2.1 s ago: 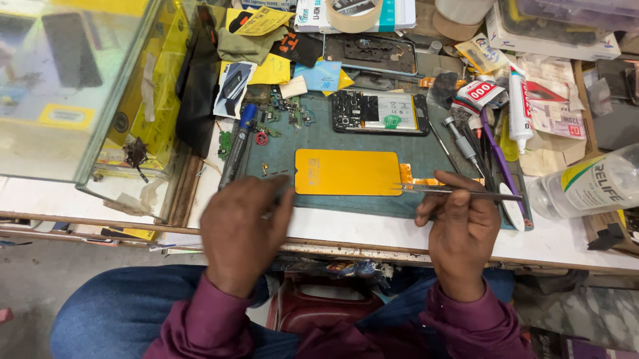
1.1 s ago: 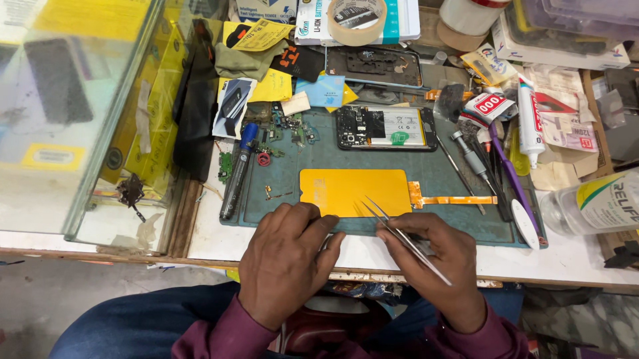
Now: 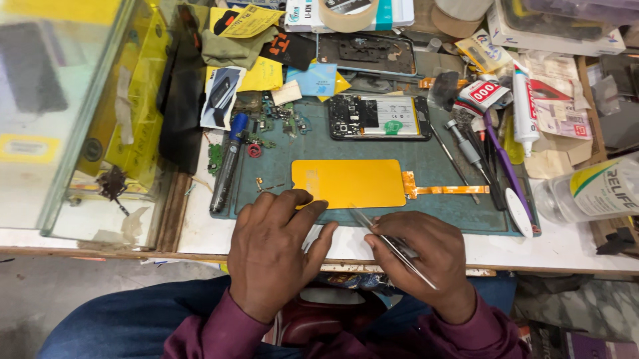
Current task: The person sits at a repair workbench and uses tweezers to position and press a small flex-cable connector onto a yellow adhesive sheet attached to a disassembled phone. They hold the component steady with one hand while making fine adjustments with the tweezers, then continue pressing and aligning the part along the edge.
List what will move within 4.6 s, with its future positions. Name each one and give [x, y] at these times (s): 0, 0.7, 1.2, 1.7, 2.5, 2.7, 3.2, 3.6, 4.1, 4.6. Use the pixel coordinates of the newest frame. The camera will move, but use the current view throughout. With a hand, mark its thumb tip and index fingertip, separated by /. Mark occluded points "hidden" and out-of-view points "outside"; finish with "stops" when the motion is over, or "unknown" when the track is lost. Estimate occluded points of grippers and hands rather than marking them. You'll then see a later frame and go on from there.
metal tweezers: [395, 249] [395, 249] [393, 250] [393, 250] [401, 237] [396, 235] [402, 248] [396, 252] [397, 250] [389, 251]
left hand: [330, 228]/[319, 204] [329, 227]/[318, 205] [328, 227]/[317, 205] [327, 227]/[316, 205] [323, 222]/[310, 195] [318, 217]/[302, 184] [318, 215]/[301, 192] [317, 216]/[303, 193] stops
right hand: [370, 238]/[380, 230] [367, 235]/[377, 228] [366, 235]/[376, 230] [365, 237]/[376, 231] [378, 227]/[388, 216] [374, 228]/[384, 211] [373, 231]/[385, 225] [368, 235]/[381, 231] [370, 234]/[380, 231] [361, 236]/[373, 229]

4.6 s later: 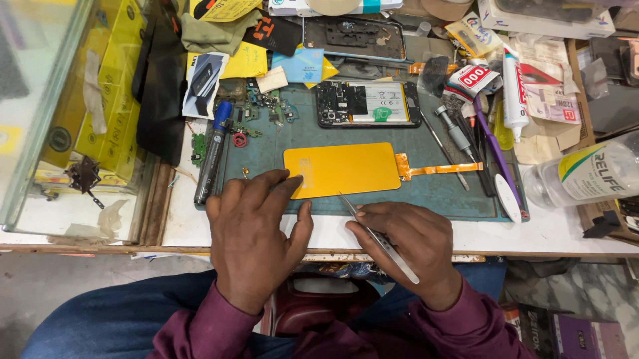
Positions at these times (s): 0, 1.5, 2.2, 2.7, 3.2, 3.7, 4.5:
left hand: [306, 207]/[294, 180] [309, 195]/[293, 135] [309, 199]/[292, 139] [310, 199]/[298, 147] [310, 199]/[299, 156] [310, 198]/[297, 158] [310, 199]/[298, 161]

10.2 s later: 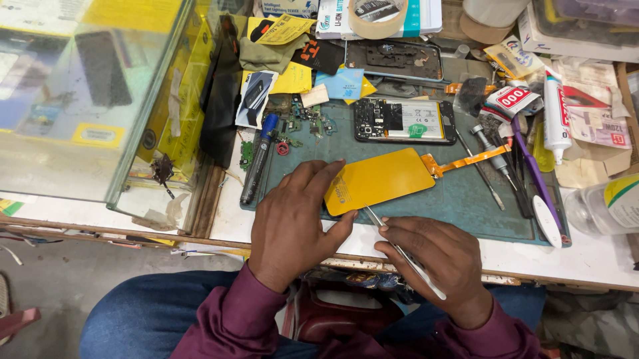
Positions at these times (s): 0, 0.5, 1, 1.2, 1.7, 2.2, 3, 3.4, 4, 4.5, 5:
metal tweezers: [404, 252] [405, 252] [407, 249] [415, 252] [412, 252] [413, 252] [436, 243] [475, 227] [490, 240] [486, 236] [465, 237]
left hand: [350, 214]/[338, 160] [350, 214]/[335, 156] [353, 215]/[336, 162] [352, 215]/[335, 163] [353, 214]/[335, 163] [351, 214]/[334, 162] [348, 215]/[335, 166] [339, 212]/[341, 175] [346, 204]/[347, 180] stops
right hand: [380, 246]/[386, 231] [379, 245]/[386, 231] [387, 243]/[391, 228] [391, 240]/[394, 227] [390, 241]/[394, 230] [390, 240]/[395, 231] [412, 225]/[419, 216] [448, 222]/[455, 205] [451, 232]/[456, 227] [450, 229]/[453, 224] [432, 229]/[434, 225]

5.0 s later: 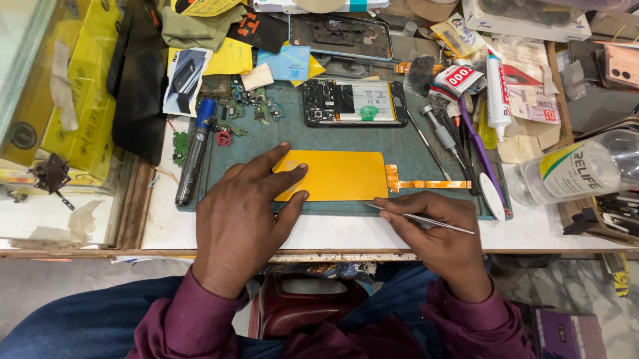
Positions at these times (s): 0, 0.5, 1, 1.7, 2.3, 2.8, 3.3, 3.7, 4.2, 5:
metal tweezers: [420, 218] [400, 216] [368, 216] [373, 217] [357, 214] [357, 213] [346, 211] [344, 215] [366, 206] [380, 198]
left hand: [302, 198]/[300, 170] [302, 195]/[301, 171] [302, 194]/[301, 170] [265, 192]/[298, 166] [275, 187]/[300, 168] [270, 191]/[299, 167] [272, 189]/[294, 162] [277, 190]/[293, 165] [283, 191]/[295, 165] [282, 194]/[296, 167]
right hand: [389, 213]/[390, 208] [368, 212]/[368, 205] [338, 213]/[340, 205] [341, 213]/[344, 204] [318, 211]/[325, 205] [318, 212]/[326, 204] [307, 211]/[314, 201] [306, 211]/[314, 203] [325, 204]/[334, 200] [338, 199]/[349, 196]

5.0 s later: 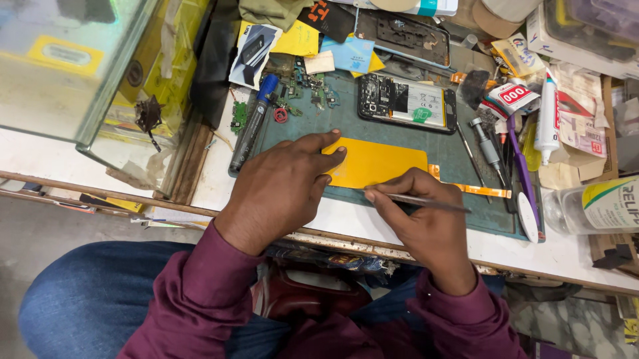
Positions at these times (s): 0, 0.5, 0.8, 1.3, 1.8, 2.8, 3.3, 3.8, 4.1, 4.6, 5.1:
metal tweezers: [415, 200] [396, 206] [380, 206] [418, 206] [473, 204] [394, 156] [396, 167] [393, 177] [389, 177] stops
left hand: [321, 180]/[339, 156] [321, 181]/[338, 157] [320, 181]/[338, 157] [319, 177]/[339, 156] [318, 178]/[340, 155] [311, 168]/[341, 121] [320, 169]/[328, 115] [318, 165]/[322, 135] [319, 162]/[320, 134] [321, 136]/[321, 138] [320, 142]/[311, 136]
right hand: [373, 195]/[384, 194] [356, 199]/[366, 195] [341, 200]/[352, 194] [373, 198]/[384, 195] [423, 198]/[436, 198] [355, 167]/[355, 167] [355, 174]/[359, 169] [352, 177]/[353, 172] [351, 178]/[352, 174] stops

